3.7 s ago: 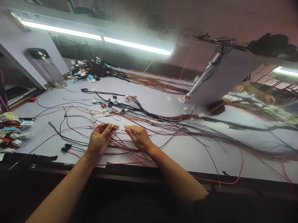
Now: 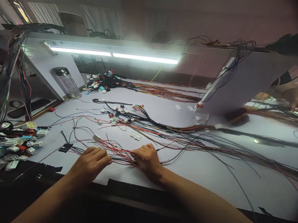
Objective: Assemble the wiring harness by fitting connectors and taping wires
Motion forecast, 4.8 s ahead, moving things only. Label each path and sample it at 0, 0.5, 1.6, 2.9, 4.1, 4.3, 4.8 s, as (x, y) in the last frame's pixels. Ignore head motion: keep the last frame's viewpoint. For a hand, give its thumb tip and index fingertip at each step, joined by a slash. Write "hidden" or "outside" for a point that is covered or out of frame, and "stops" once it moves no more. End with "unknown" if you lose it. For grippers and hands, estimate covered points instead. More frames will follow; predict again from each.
flat white connector housing: (136, 136) (136, 136) (136, 136) (133, 137) (123, 138) (122, 139) (120, 138)
red wires with white plug: (113, 149) (113, 149) (113, 149) (109, 142) (108, 139) stops
black connector with red lead: (66, 147) (66, 147) (82, 139) (75, 153) stops
left hand: (108, 160)/(108, 163) (108, 162)/(106, 166) (85, 149)/(95, 144) (113, 136)/(114, 135) stops
right hand: (132, 154)/(132, 156) (134, 152)/(133, 157) (107, 165)/(107, 170) (128, 142)/(129, 143) (123, 137)/(123, 138) (122, 141)/(121, 140) (120, 138)/(120, 139)

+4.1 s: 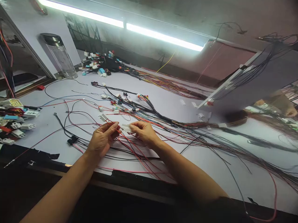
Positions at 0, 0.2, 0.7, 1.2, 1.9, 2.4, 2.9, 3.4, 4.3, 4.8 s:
right hand: (129, 127)/(128, 128) (128, 131)/(126, 130) (127, 128)/(126, 129) (128, 126)/(125, 128) (130, 132)/(126, 133) (131, 131)/(124, 128) (130, 132)/(124, 129) (129, 132)/(126, 134) stops

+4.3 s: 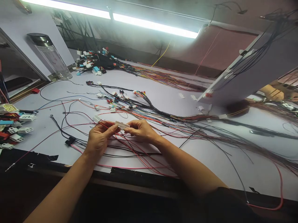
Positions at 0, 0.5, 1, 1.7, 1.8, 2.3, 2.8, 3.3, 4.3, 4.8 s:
left hand: (118, 126)/(114, 125) (118, 126)/(113, 125) (119, 126)/(116, 123) (119, 129)/(117, 117) (119, 129)/(117, 118) (119, 130)/(117, 120) (120, 129)/(116, 120) (119, 129)/(116, 121) (120, 128)/(116, 119) (120, 127)/(119, 122)
right hand: (125, 130)/(125, 131) (124, 129)/(125, 132) (122, 130)/(125, 132) (124, 128)/(123, 129) (124, 129)/(124, 130) (120, 135)/(122, 129) (121, 132)/(120, 126) (121, 132)/(121, 126) (123, 129)/(121, 127) (124, 128)/(122, 129)

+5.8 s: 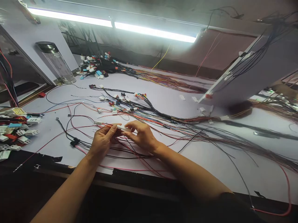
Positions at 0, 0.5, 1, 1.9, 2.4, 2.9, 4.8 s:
flat white connector housing: (123, 128) (121, 130) (118, 129) (112, 131) hidden hidden hidden
red wires with white plug: (110, 128) (110, 127) (108, 125) (107, 121) hidden hidden hidden
left hand: (118, 126)/(120, 125) (117, 126)/(120, 122) (114, 126)/(119, 124) (110, 123)/(112, 119) unknown
right hand: (124, 132)/(125, 129) (123, 135)/(124, 135) (118, 134)/(121, 142) (98, 112)/(99, 119) unknown

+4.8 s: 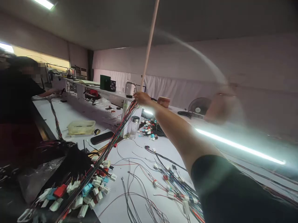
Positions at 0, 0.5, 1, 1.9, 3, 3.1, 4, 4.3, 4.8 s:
red wires with white plug: hidden hidden (178, 219) outside outside outside outside outside outside
roll of black tape: hidden hidden (164, 140) outside outside outside outside outside outside
right hand: (136, 98)/(134, 98) (123, 94)/(124, 93) (171, 136)/(165, 132) outside outside outside outside outside outside

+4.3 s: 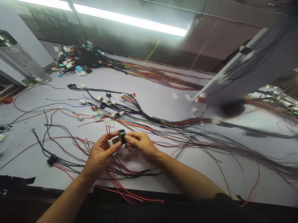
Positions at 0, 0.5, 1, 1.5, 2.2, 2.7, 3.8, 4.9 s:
flat white connector housing: (111, 143) (113, 151) (109, 144) (111, 152) hidden hidden hidden hidden
red wires with white plug: (108, 136) (108, 137) (106, 137) (105, 138) (109, 139) (109, 141) (110, 141) (111, 142)
roll of black tape: (122, 137) (122, 142) (122, 137) (120, 142) (124, 144) (125, 147) stops
left hand: (120, 144)/(118, 133) (116, 140)/(118, 135) (119, 142)/(118, 139) (112, 138)/(116, 136) (117, 144)/(119, 138) (120, 145)/(121, 142) stops
right hand: (126, 138)/(121, 140) (127, 139)/(126, 144) (127, 140)/(126, 139) (121, 148)/(119, 147) (123, 147)/(121, 148) (126, 151)/(120, 150) (130, 150)/(122, 152) (129, 152)/(126, 154)

